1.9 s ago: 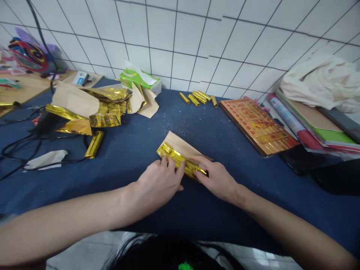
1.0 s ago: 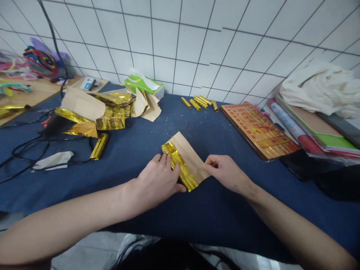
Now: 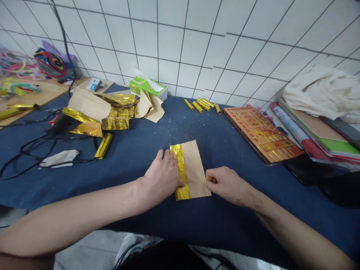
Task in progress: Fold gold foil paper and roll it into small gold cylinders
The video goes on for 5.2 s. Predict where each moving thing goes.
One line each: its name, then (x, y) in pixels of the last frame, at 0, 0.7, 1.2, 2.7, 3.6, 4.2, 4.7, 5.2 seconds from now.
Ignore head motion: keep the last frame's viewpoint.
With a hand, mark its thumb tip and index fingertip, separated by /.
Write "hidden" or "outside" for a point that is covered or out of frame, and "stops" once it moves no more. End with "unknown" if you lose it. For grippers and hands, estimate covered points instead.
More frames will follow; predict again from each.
gold foil paper sheet with tan backing: (189, 170) (186, 172) (190, 177) (179, 182) (186, 151) (184, 152) stops
left hand: (183, 180)/(176, 158) (183, 179)/(179, 163) (184, 184)/(180, 162) (187, 158)/(178, 165) (168, 138)/(168, 142) (184, 166)/(185, 145) (187, 175)/(186, 149) (187, 175)/(184, 146)
right hand: (208, 181)/(216, 189) (174, 157)/(164, 156) (174, 149)/(176, 145) (191, 147)/(194, 156) (203, 134)/(201, 139) (195, 140)/(196, 142) (174, 165)/(175, 144) (180, 166)/(182, 144)

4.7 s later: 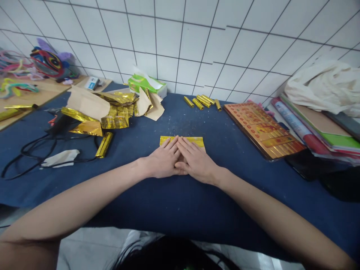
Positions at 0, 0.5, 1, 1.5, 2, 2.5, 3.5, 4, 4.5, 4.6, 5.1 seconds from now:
left hand: (188, 172)/(187, 146) (189, 172)/(185, 143) (188, 173)/(181, 142) (186, 170)/(177, 141) (188, 172)/(184, 142) (188, 173)/(186, 144) (190, 172)/(182, 142) unknown
right hand: (176, 163)/(176, 142) (181, 164)/(182, 141) (182, 162)/(186, 140) (183, 162)/(188, 142) (183, 161)/(186, 142) (176, 162)/(181, 140) (181, 164)/(185, 143) (185, 165)/(191, 143) (192, 158)/(198, 137) (186, 164)/(188, 140) (196, 164)/(194, 152)

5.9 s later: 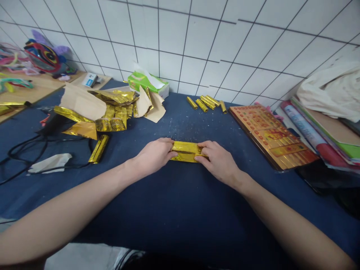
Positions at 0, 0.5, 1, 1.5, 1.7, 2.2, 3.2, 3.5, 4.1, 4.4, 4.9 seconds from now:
gold foil paper sheet with tan backing: (184, 151) (184, 151) (185, 151) (188, 168) stops
left hand: (175, 153)/(171, 155) (175, 154)/(173, 150) (184, 170)/(174, 160) (181, 170)/(188, 173) (182, 175)/(187, 174) (182, 180)/(189, 163) (182, 180)/(189, 163) (181, 181)/(188, 164) (179, 181)/(190, 166) stops
right hand: (197, 157)/(199, 158) (196, 157)/(200, 157) (203, 147)/(202, 149) (196, 150)/(200, 138) (193, 156)/(192, 146) (189, 166)/(189, 147) (190, 166)/(191, 148) (190, 166)/(192, 148) (190, 167)/(191, 148) (189, 171)/(191, 147) (189, 170)/(193, 145)

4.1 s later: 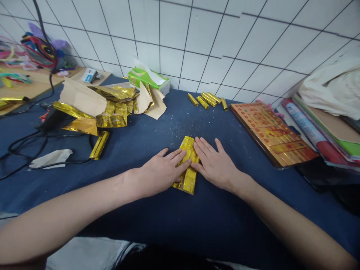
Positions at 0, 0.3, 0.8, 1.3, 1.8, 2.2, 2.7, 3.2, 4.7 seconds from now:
left hand: (180, 177)/(191, 162) (178, 175)/(190, 162) (179, 176)/(191, 164) (179, 176)/(191, 159) (167, 172)/(182, 163) (188, 177)/(193, 150) (184, 177)/(194, 150) (184, 177)/(197, 155) (184, 181)/(194, 151)
right hand: (191, 163)/(192, 144) (190, 167)/(192, 144) (190, 166)/(193, 141) (196, 154)/(193, 136) (195, 158)/(186, 146) (194, 159)/(186, 146) (194, 159)/(186, 144) (196, 154)/(195, 137) (181, 173)/(187, 142)

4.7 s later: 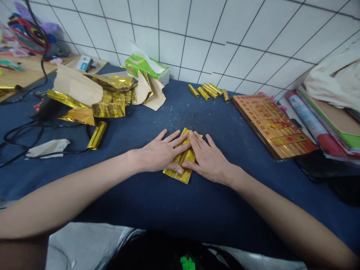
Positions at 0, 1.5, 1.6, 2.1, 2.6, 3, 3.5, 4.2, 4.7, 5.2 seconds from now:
left hand: (183, 173)/(193, 143) (178, 159)/(189, 141) (178, 159)/(189, 141) (179, 159)/(188, 142) (180, 160)/(190, 142) (180, 160)/(190, 142) (185, 165)/(190, 142) stops
right hand: (180, 165)/(186, 134) (190, 164)/(186, 145) (189, 164)/(186, 141) (190, 155)/(185, 155) (189, 153)/(185, 155) (186, 153)/(184, 155) (187, 154)/(181, 145) unknown

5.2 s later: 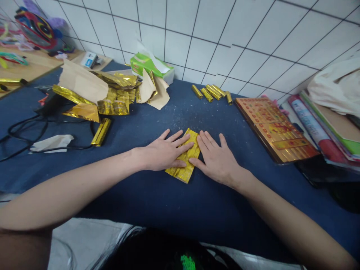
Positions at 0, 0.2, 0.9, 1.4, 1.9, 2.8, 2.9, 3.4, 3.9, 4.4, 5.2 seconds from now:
right hand: (190, 158)/(195, 137) (190, 159)/(196, 138) (190, 158)/(197, 139) (183, 161)/(182, 130) unknown

